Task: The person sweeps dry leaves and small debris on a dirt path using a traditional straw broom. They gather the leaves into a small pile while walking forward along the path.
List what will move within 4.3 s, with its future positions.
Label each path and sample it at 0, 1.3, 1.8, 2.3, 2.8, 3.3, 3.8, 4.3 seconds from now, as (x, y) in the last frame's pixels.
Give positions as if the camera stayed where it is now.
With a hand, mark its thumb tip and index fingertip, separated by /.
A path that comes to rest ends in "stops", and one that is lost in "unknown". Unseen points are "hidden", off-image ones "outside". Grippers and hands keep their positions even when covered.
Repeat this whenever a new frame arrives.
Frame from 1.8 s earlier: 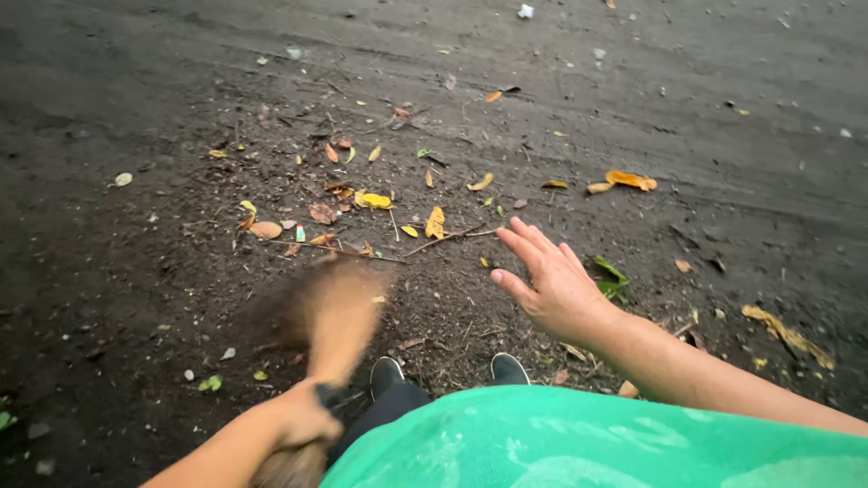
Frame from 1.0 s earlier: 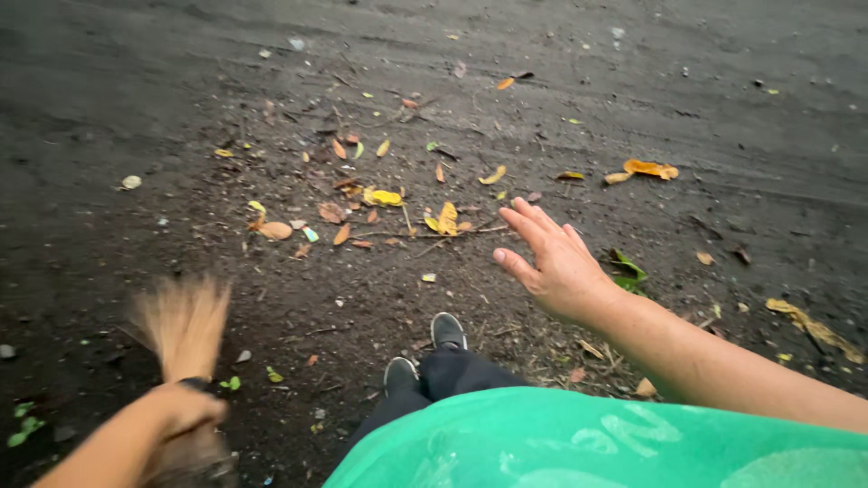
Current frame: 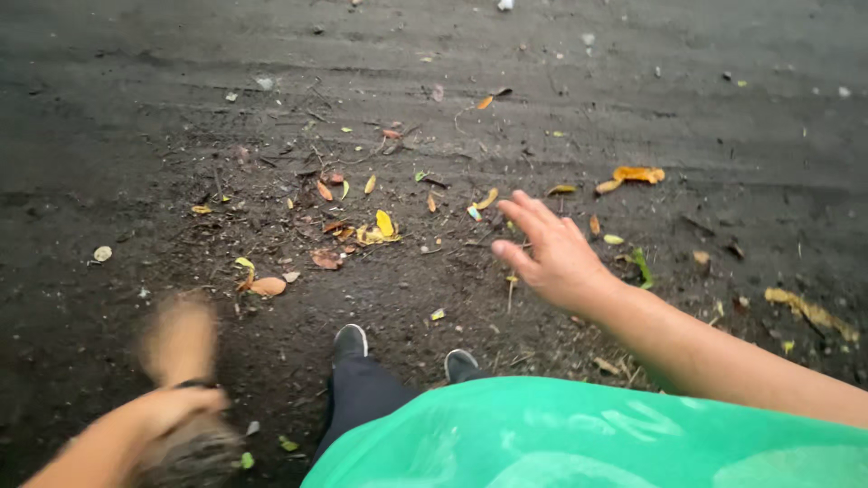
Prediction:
straw broom: (187, 386) (181, 279) (152, 275) (235, 285) (241, 339) (287, 258) (518, 365) (369, 242)
left hand: (226, 402)/(217, 423) (105, 360)/(136, 311) (182, 304)/(174, 308) (162, 350)/(212, 299) (182, 385)/(197, 349) (241, 310)/(239, 290) (515, 384)/(497, 373) (365, 278)/(353, 281)
right hand: (497, 252)/(503, 205) (346, 214)/(366, 172) (354, 238)/(380, 198) (386, 250)/(418, 212) (466, 315)/(496, 277) (571, 375)/(604, 342) (619, 453)/(654, 426) (617, 395)/(649, 367)

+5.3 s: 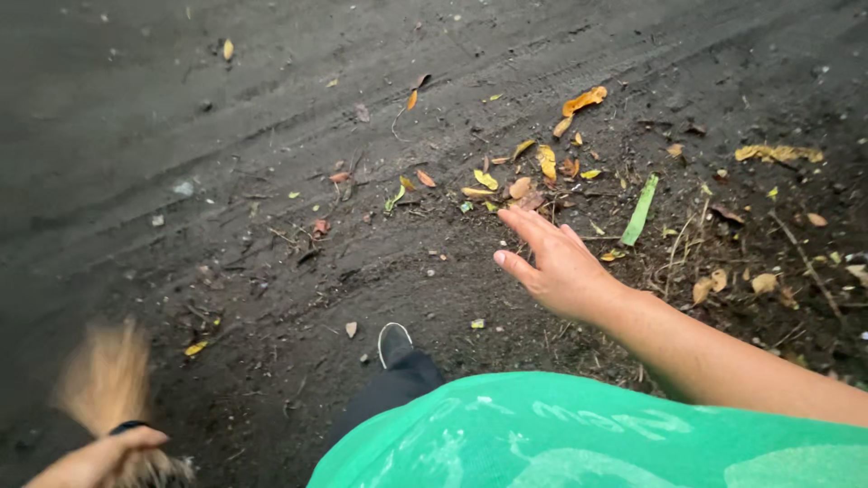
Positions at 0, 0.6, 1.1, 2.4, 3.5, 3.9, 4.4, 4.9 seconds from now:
straw broom: (119, 413) (323, 253) (184, 275) outside outside outside outside outside
left hand: (176, 409)/(171, 414) (306, 278)/(323, 279) (205, 262)/(210, 280) outside outside outside outside outside
right hand: (502, 259)/(504, 213) (442, 209)/(446, 164) (467, 91)/(466, 54) outside outside outside outside outside

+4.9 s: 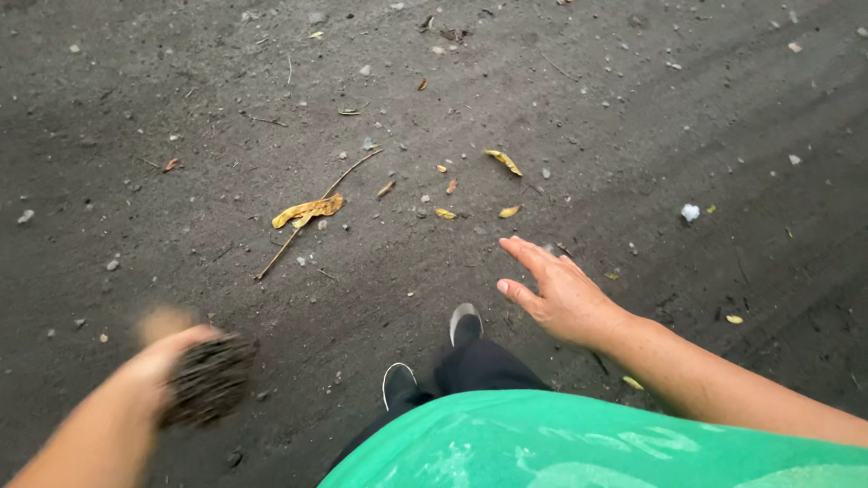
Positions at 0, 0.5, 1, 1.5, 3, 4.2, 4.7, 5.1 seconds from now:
straw broom: (194, 363) (332, 166) (373, 87) outside outside outside outside outside
long thin curved twig: (315, 209) (538, 56) (586, 110) stops
wrinkled yellow leaf: (308, 210) (533, 9) (551, 76) stops
left hand: (218, 336)/(232, 351) (323, 174)/(337, 197) (395, 89)/(400, 109) outside/(194, 7) outside outside outside outside
right hand: (503, 288)/(505, 240) (505, 92)/(503, 57) (496, 37)/(493, 9) outside outside outside outside outside

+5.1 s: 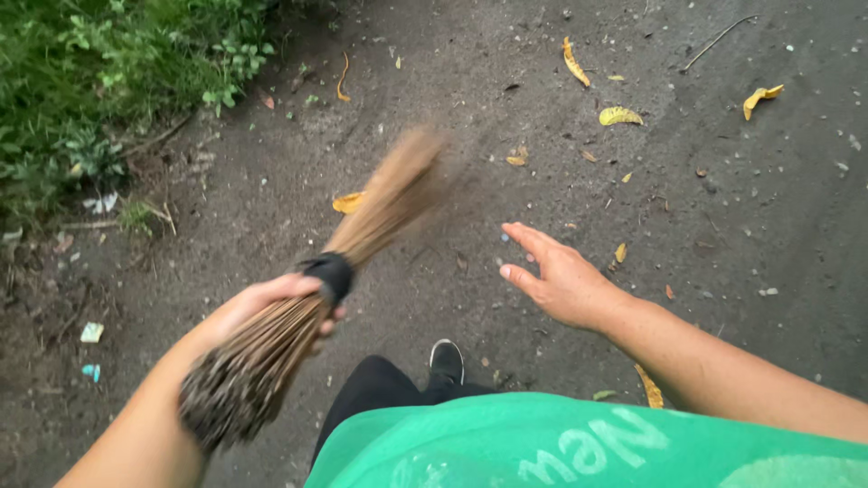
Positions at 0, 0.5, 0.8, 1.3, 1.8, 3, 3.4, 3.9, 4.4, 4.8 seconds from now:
straw broom: (325, 278) (283, 172) (364, 46) (355, 33) outside outside (565, 21) outside (617, 111) (701, 120)
long yellow-orange leaf: (349, 202) (349, 202) (503, 133) (599, 141) (599, 141) (599, 141) (599, 141) outside (644, 130) (644, 130)
left hand: (312, 280)/(335, 302) (312, 156)/(319, 177) (366, 35)/(374, 69) (374, 18)/(382, 32) outside outside (578, 21)/(561, 23) outside (638, 109)/(623, 111) (691, 135)/(674, 131)
right hand: (506, 273)/(507, 225) (463, 131)/(481, 97) (448, 86)/(470, 60) (559, 29)/(585, 11) (639, 33)/(670, 28) outside/(666, 20) outside/(655, 33) (612, 47)/(639, 86) (643, 147)/(675, 182) (619, 220)/(645, 261)

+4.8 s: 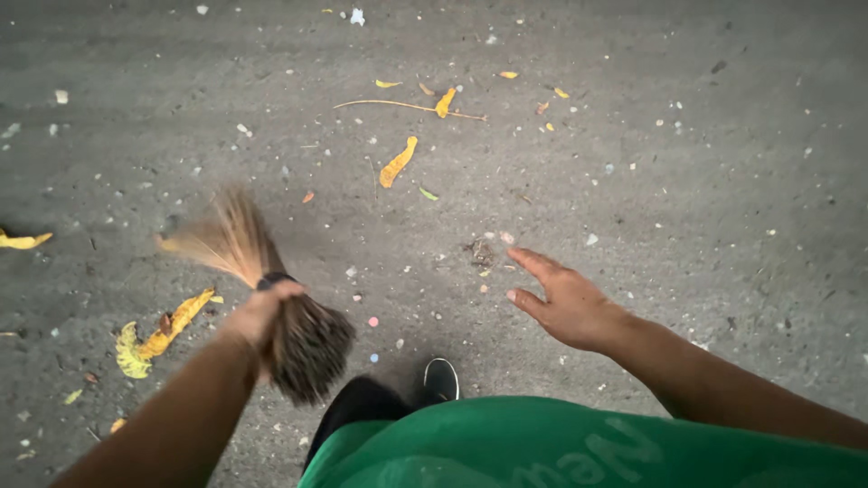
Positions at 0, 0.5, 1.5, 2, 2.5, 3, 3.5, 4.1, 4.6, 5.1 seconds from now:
straw broom: (275, 291) (464, 239) (388, 66) (435, 8) (551, 26) outside outside outside outside outside
left hand: (304, 290)/(297, 305) (457, 217)/(464, 234) (388, 54)/(400, 69) (445, 11)/(451, 34) outside/(540, 8) outside outside outside outside outside
right hand: (513, 296)/(513, 250) (527, 216)/(538, 181) (487, 61)/(500, 43) (598, 3)/outside outside outside outside outside outside outside

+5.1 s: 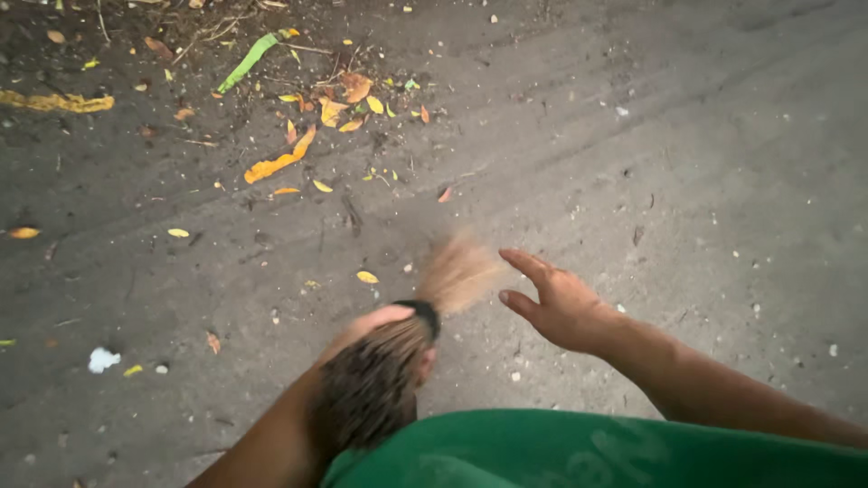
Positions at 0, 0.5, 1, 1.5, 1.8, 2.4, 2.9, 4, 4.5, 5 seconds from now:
straw broom: (407, 332) (126, 251) (396, 114) (256, 101) (364, 41) outside outside outside outside outside
left hand: (401, 313)/(415, 345) (153, 241)/(166, 258) (400, 114)/(407, 118) (275, 99)/(291, 128) (358, 37)/(370, 47) outside/(249, 10) outside outside outside outside
right hand: (504, 293)/(506, 250) (429, 191)/(433, 156) (442, 74)/(436, 43) (461, 30)/(455, 8) (446, 1)/outside outside outside outside outside outside

